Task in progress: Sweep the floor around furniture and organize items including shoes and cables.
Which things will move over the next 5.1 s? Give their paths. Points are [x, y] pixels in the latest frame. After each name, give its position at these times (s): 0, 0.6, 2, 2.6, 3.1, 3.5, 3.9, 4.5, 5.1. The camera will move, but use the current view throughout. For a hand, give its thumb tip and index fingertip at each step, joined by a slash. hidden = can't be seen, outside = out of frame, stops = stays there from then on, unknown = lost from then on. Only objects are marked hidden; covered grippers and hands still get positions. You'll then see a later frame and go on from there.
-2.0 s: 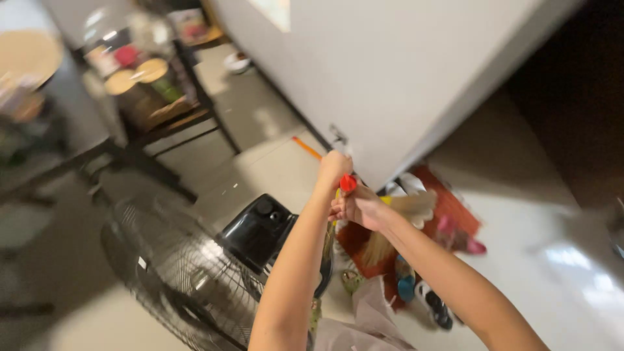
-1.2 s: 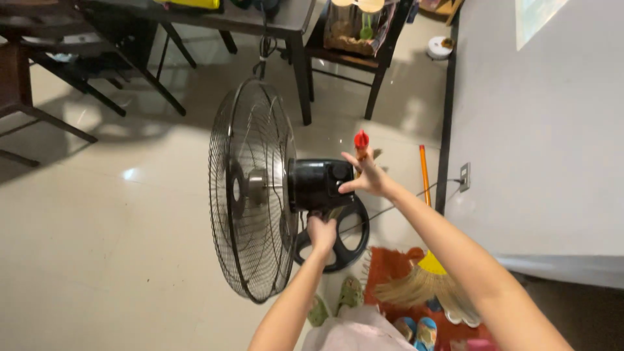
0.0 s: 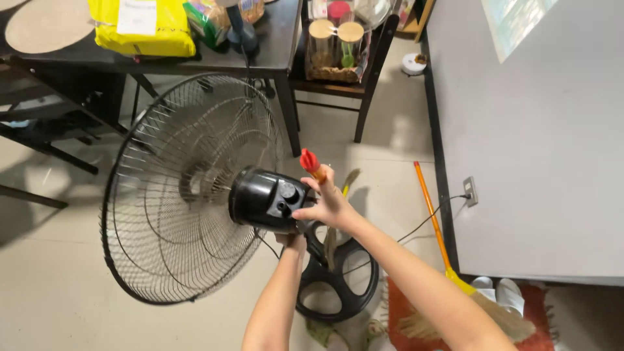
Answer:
black pedestal fan: [252, 198] [193, 173] [249, 150] stops
straw broom with orange handle: [336, 191] [292, 173] [423, 106] [430, 222] [385, 293] [341, 330] outside outside [33, 255]
left hand: [291, 203]/[289, 193] [251, 179]/[257, 174] [333, 170]/[340, 179] [429, 278]/[433, 291] outside outside outside outside [103, 259]/[106, 256]
right hand: [294, 216]/[315, 160] [228, 181]/[258, 142] [472, 95]/[448, 115] [419, 307]/[415, 296] outside outside outside outside [94, 285]/[97, 286]

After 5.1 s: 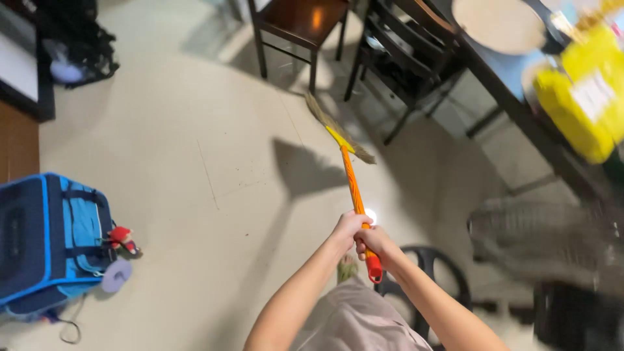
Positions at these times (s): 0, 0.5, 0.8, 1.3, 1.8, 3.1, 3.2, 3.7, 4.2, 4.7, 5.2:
straw broom with orange handle: [350, 174] [313, 114] [288, 162] [260, 178] [258, 37] [196, 130] [188, 92] outside outside outside outside
left hand: [370, 223]/[370, 220] [332, 140]/[334, 142] [311, 171]/[316, 172] [295, 166]/[300, 168] [305, 43]/[292, 54] [227, 109]/[233, 114] [225, 71]/[232, 80] outside outside outside outside
right hand: [356, 237]/[360, 242] [325, 157]/[325, 158] [316, 190]/[314, 194] [300, 167]/[304, 165] [313, 45]/[315, 48] [223, 100]/[231, 102] [215, 54]/[223, 54] outside [171, 8]/[175, 8] [153, 21]/[155, 22] outside

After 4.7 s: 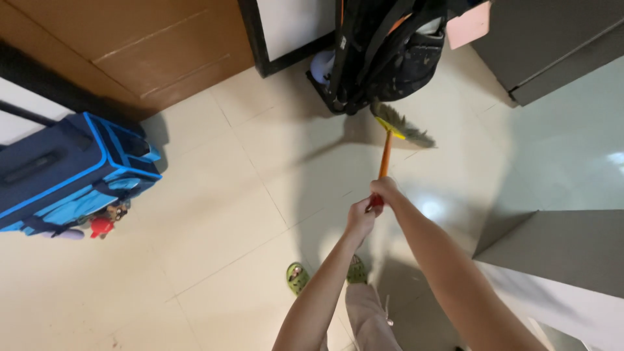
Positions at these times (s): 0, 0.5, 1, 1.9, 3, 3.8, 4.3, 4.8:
straw broom with orange handle: [387, 151] [415, 161] [403, 166] [328, 192] [300, 102] [153, 246] [168, 177] [184, 108]
left hand: [381, 207]/[382, 198] [444, 243]/[443, 239] [431, 220]/[423, 219] [361, 258]/[363, 258] [311, 136]/[299, 131] [122, 286]/[132, 288] outside [138, 15]/[137, 11]
right hand: [373, 188]/[373, 191] [426, 219]/[430, 224] [433, 219]/[435, 220] [340, 244]/[342, 244] [301, 141]/[304, 143] [128, 296]/[127, 299] outside [145, 29]/[144, 35]

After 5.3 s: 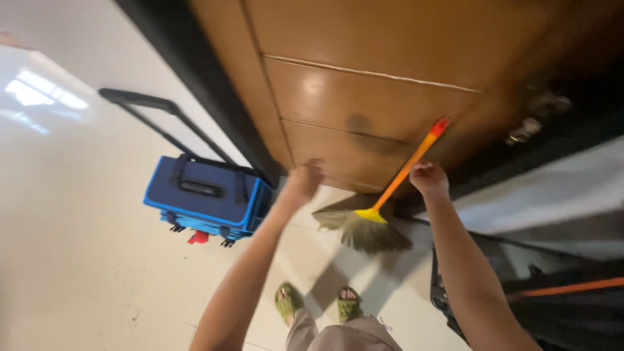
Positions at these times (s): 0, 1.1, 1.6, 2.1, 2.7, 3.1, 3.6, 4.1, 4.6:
blue trolley bag: [207, 198] [197, 196] [201, 226] [230, 261] [274, 289] [294, 316] outside outside outside
left hand: [317, 174]/[320, 167] [178, 119]/[151, 127] [183, 205]/[168, 193] [251, 288]/[253, 270] outside outside outside outside outside
right hand: [429, 160]/[430, 162] [172, 109]/[180, 112] [161, 176]/[171, 146] [256, 242]/[267, 223] outside outside outside outside outside

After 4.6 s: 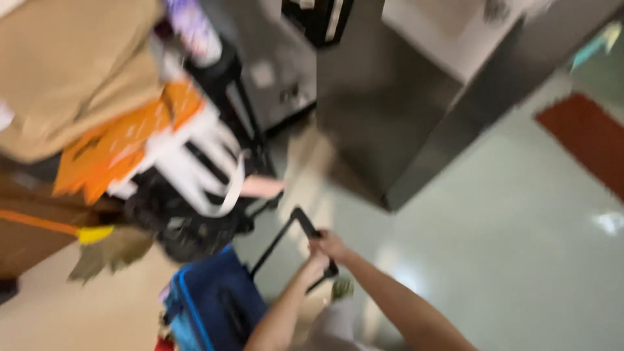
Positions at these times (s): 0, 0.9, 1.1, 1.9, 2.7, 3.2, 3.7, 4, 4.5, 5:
blue trolley bag: [215, 307] [321, 237] [349, 223] [398, 190] [315, 222] hidden hidden hidden hidden hidden
left hand: [327, 235]/[328, 236] [389, 177]/[381, 172] [411, 158]/[394, 161] [427, 149]/[419, 142] [195, 313]/[184, 309] outside outside outside outside outside
right hand: [309, 239]/[309, 237] [369, 174]/[369, 172] [388, 156]/[389, 154] [409, 136]/[405, 117] [188, 311]/[176, 314] outside outside outside outside outside

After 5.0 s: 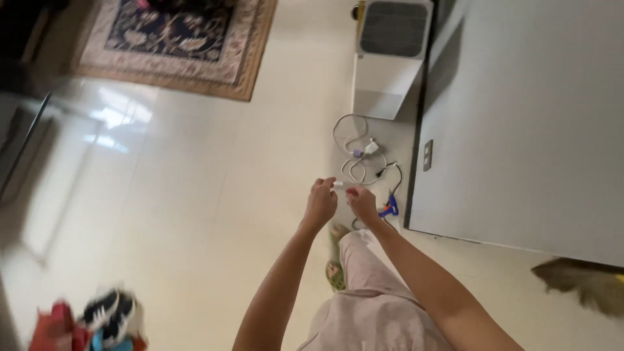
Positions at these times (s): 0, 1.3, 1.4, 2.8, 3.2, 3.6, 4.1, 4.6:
blue glue gun with black cord: [389, 207] [389, 207] [394, 196] [415, 100] outside outside outside outside
lilac and white chargers with white cables: [361, 152] [361, 152] [366, 146] [393, 118] [408, 23] outside outside outside
left hand: [331, 191]/[333, 177] [357, 154]/[362, 147] [357, 154]/[363, 144] [378, 142]/[384, 128] [390, 86]/[393, 51] outside outside outside
right hand: [347, 192]/[347, 191] [384, 209]/[393, 225] [382, 211]/[393, 226] [386, 118]/[398, 124] [399, 38]/[419, 41] outside outside outside

